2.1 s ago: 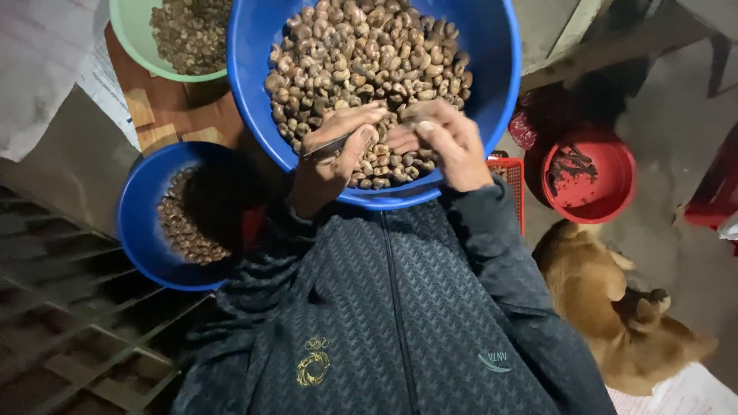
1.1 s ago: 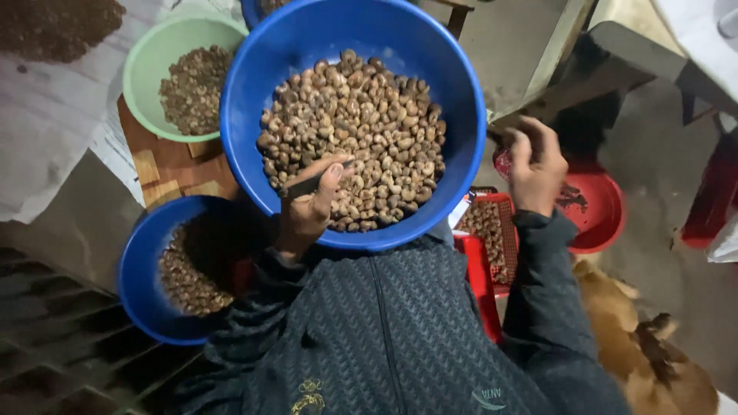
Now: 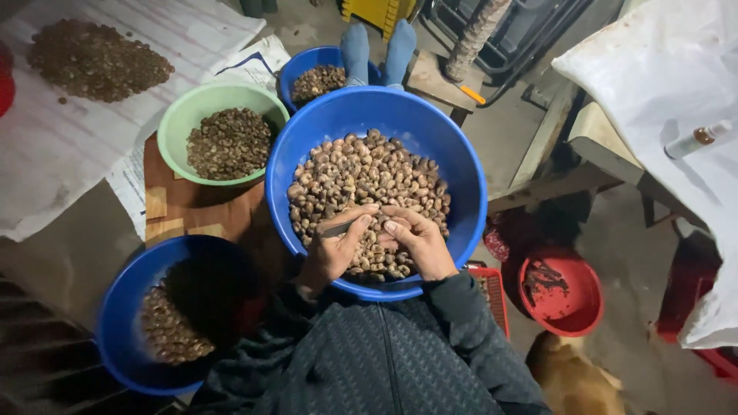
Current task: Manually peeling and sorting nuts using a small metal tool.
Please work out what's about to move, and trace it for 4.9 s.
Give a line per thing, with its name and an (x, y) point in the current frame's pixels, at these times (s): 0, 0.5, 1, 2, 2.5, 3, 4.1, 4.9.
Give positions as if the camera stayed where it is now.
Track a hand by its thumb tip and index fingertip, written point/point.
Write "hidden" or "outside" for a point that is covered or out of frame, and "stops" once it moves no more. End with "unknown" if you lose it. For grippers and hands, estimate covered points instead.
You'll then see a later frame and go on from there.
small metal peeling knife: (339, 229) (341, 233) (349, 237) stops
brown cashew nut: (379, 216) (390, 218) (401, 221) (399, 222) (401, 221) (396, 225) (400, 227) (405, 226)
left hand: (367, 218)/(377, 213) (373, 239)/(383, 229) (385, 232)/(394, 224) (387, 239)/(395, 230) (385, 236)/(393, 228) (385, 230)/(394, 224) stops
right hand: (391, 224)/(386, 209) (393, 228)/(390, 211) (405, 230)/(401, 210) (408, 230)/(404, 211) (405, 232)/(404, 213) (397, 239)/(402, 215) (396, 239)/(401, 218) (401, 235)/(407, 218)

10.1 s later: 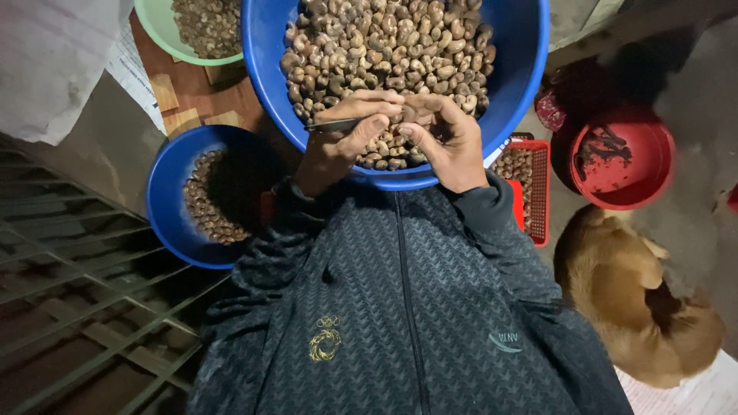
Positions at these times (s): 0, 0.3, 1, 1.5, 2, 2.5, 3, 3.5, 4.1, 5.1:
brown cashew nut: hidden hidden hidden hidden hidden hidden hidden (401, 98) (400, 111) (405, 112)
left hand: (387, 119)/(398, 108) (386, 118)/(396, 106) (390, 121)/(399, 109) (379, 118)/(389, 105) (385, 115)/(396, 103) (375, 113)/(388, 102) (376, 110)/(386, 98) (372, 120)/(385, 105) (381, 129)/(395, 112) (379, 120)/(394, 111)
right hand: (405, 127)/(410, 100) (402, 129)/(410, 104) (550, 79)/(566, 66) (558, 173)/(559, 167) (578, 110)/(595, 93) (425, 86)/(417, 72) (419, 79)/(418, 68) (412, 110)/(405, 92) (403, 127)/(408, 107) (410, 124)/(410, 108)

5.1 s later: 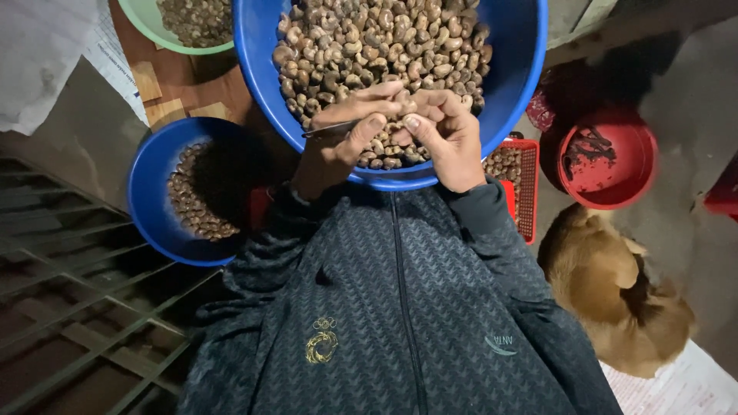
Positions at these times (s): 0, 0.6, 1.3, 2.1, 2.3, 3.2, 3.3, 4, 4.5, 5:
right hand: (411, 118)/(410, 101) (416, 115)/(417, 101) (411, 120)/(417, 97) (405, 127)/(408, 108) (405, 129)/(409, 106) (405, 126)/(417, 108) (404, 125)/(416, 107) (402, 124)/(406, 104) (402, 125)/(406, 102) (405, 123)/(416, 87)

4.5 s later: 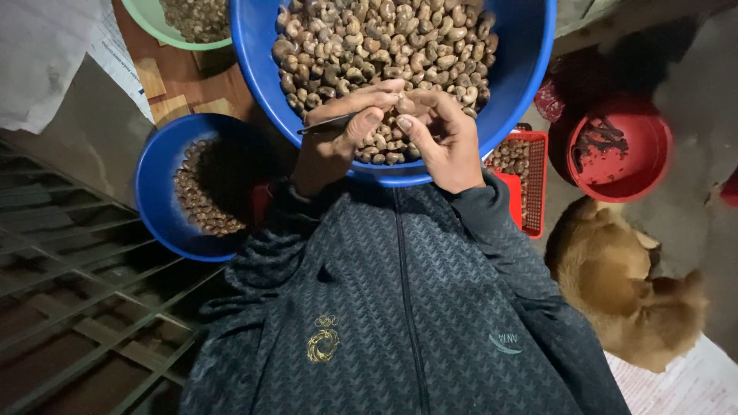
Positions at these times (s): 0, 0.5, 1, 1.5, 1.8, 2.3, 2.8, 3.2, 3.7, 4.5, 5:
small metal peeling knife: (327, 124) (338, 125) (332, 127) (333, 128) (333, 127) (336, 130) (339, 133) (342, 132) (341, 129) (334, 127) (334, 131)
left hand: (377, 118)/(392, 99) (386, 119)/(397, 100) (379, 112)/(391, 98) (379, 114)/(392, 101) (379, 111)/(394, 100) (387, 116)/(399, 104) (386, 121)/(401, 106) (391, 123)/(405, 107) (387, 116)/(401, 102) (385, 113)/(398, 100) (383, 126)/(398, 108)
right hand: (404, 123)/(407, 99) (407, 121)/(418, 84) (407, 118)/(412, 95) (410, 117)/(411, 90) (409, 116)/(410, 87) (412, 112)/(412, 79) (417, 113)/(409, 95) (419, 116)/(406, 91) (415, 117)/(405, 91) (422, 116)/(409, 86) (417, 119)/(426, 90)

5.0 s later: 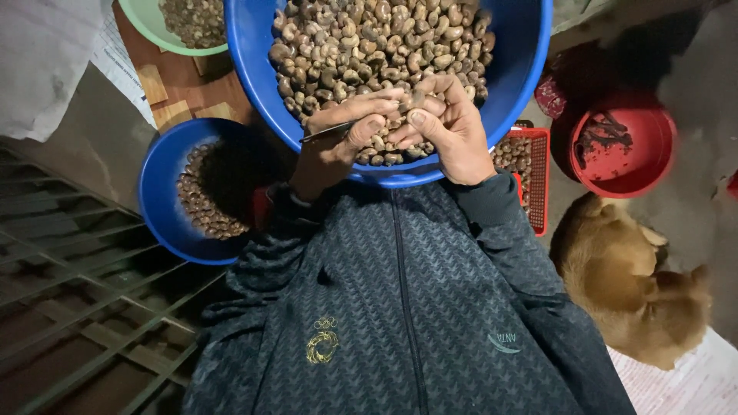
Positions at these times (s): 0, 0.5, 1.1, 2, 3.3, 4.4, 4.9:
small metal peeling knife: (330, 131) (330, 132) (328, 128) (322, 119) (331, 117) (347, 134) (349, 134)
brown cashew nut: hidden hidden hidden hidden (401, 72) (407, 99) (406, 103)
left hand: (379, 125)/(393, 107) (378, 132)/(394, 114) (374, 116)/(389, 101) (366, 102)/(373, 85) (370, 105)/(380, 86) (388, 131)/(400, 110) (388, 133)/(401, 113)
right hand: (414, 117)/(422, 88) (412, 120)/(427, 95) (454, 94)/(462, 73) (555, 156)/(577, 136) (413, 87)/(399, 73) (401, 118)/(409, 81) (403, 122)/(406, 83)

